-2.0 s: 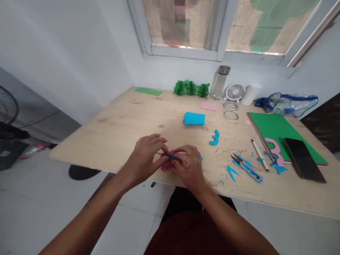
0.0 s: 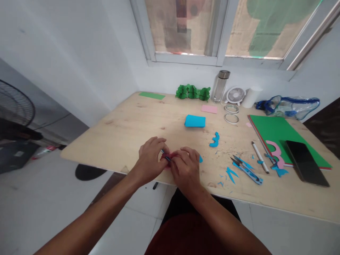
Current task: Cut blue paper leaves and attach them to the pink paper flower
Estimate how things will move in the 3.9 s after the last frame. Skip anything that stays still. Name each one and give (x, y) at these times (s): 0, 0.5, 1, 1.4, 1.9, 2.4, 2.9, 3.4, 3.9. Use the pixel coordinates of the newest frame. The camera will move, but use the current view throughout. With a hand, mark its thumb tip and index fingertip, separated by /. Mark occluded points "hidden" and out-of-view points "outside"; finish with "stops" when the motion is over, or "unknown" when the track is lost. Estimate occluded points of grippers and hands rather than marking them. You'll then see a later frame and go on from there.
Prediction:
left hand: (163, 157)/(168, 156) (165, 159)/(165, 148) (163, 164)/(165, 166) (165, 169)/(169, 164) (165, 170)/(169, 163) (167, 170)/(166, 158) (163, 161)/(165, 162) stops
right hand: (172, 159)/(170, 161) (172, 160)/(168, 160) (170, 163)/(165, 164) (172, 162)/(168, 164) (174, 159)/(170, 163) (170, 163)/(166, 162) (167, 166)/(163, 163) (168, 168)/(164, 164) (172, 166)/(169, 151)

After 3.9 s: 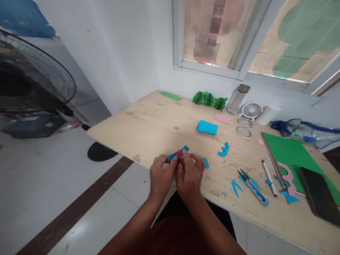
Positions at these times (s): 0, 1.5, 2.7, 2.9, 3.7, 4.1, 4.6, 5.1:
pink paper flower with blue leaves: (178, 155) (180, 159) (181, 163) (183, 163) (180, 164) stops
oval blue paper leaf: (206, 163) (206, 163) (206, 163) (206, 163) (204, 162) (206, 164) (194, 162) (190, 160)
left hand: (175, 157)/(175, 161) (182, 162)/(177, 156) (178, 173)/(182, 168) (181, 178)/(185, 169) (180, 180)/(181, 171) (179, 179)/(181, 173) (171, 172)/(166, 164) (173, 169)/(169, 163)
right hand: (183, 164)/(183, 150) (193, 179)/(195, 162) (194, 174)/(191, 161) (196, 170)/(192, 159) (208, 163)/(203, 160) (209, 163)/(209, 164) (195, 163)/(196, 165) (192, 160)/(191, 163)

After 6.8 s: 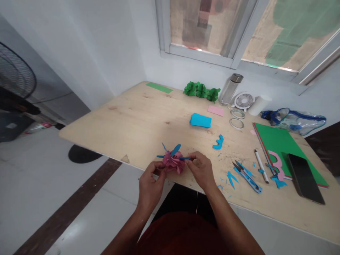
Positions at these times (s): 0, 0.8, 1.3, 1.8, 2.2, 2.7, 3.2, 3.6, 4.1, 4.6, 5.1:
left hand: (166, 168)/(166, 167) (167, 168)/(167, 167) (168, 168)/(167, 167) (167, 168)/(166, 168) (168, 168)/(166, 168) (167, 170)/(166, 169) (168, 170)/(165, 169) (168, 169)/(165, 169) (167, 169)/(163, 172) (164, 174)/(163, 171) (180, 167)/(176, 167)

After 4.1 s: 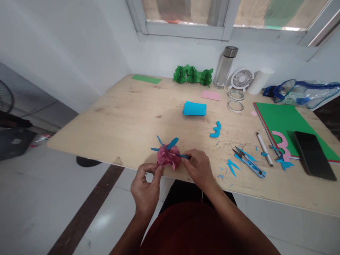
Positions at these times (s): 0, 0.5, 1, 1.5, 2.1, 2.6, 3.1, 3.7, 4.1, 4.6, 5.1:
oval blue paper leaf: (184, 156) (183, 156) (182, 158) (181, 157) (180, 155) (180, 157) (179, 160) stops
left hand: (161, 167)/(157, 170) (157, 173)/(156, 169) (174, 163)/(171, 163) (175, 161)/(170, 169) (173, 163)/(171, 167) (172, 164)/(171, 168) (172, 163)/(172, 168) (172, 164)/(172, 170) stops

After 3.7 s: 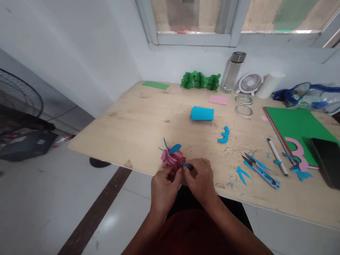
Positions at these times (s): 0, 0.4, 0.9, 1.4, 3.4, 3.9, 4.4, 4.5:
pointed blue paper scrap: (303, 175) (303, 175) (303, 175) (303, 175) (303, 175) (301, 174) (277, 188) (258, 187)
right hand: (186, 166)/(183, 168) (187, 166)/(184, 167) (185, 166)/(185, 163) (185, 164)/(186, 163) (301, 174)/(303, 168) (305, 177)/(301, 169) (281, 189)/(280, 177) (263, 188)/(261, 175)

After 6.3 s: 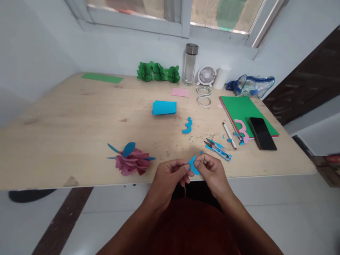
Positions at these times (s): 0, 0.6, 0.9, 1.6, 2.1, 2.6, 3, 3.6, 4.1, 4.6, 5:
pointed blue paper scrap: (193, 165) (190, 163) (188, 157) (188, 154) (186, 151) (188, 151) (188, 152) (188, 153) stops
blue thread snips: (218, 149) (218, 149) (217, 149) (229, 145) (205, 169) (198, 171) (199, 172) (198, 168) (198, 167) (199, 167) (200, 164)
left hand: (193, 166)/(193, 169) (190, 163)/(190, 167) (187, 158)/(187, 161) (187, 155)/(187, 157) (185, 153)/(184, 154) (187, 153)/(186, 154) (189, 153)/(187, 154) (188, 154)/(187, 155) (187, 155)/(185, 156) (190, 155)/(189, 157) (189, 155)/(189, 159)
right hand: (195, 161)/(196, 169) (206, 155)/(205, 159) (219, 152)/(219, 145) (227, 150)/(226, 151) (209, 164)/(198, 170) (198, 170)/(194, 175) (198, 169)/(195, 175) (199, 169)/(195, 175) (199, 168)/(195, 172) (200, 166)/(195, 171) (202, 164)/(198, 172)

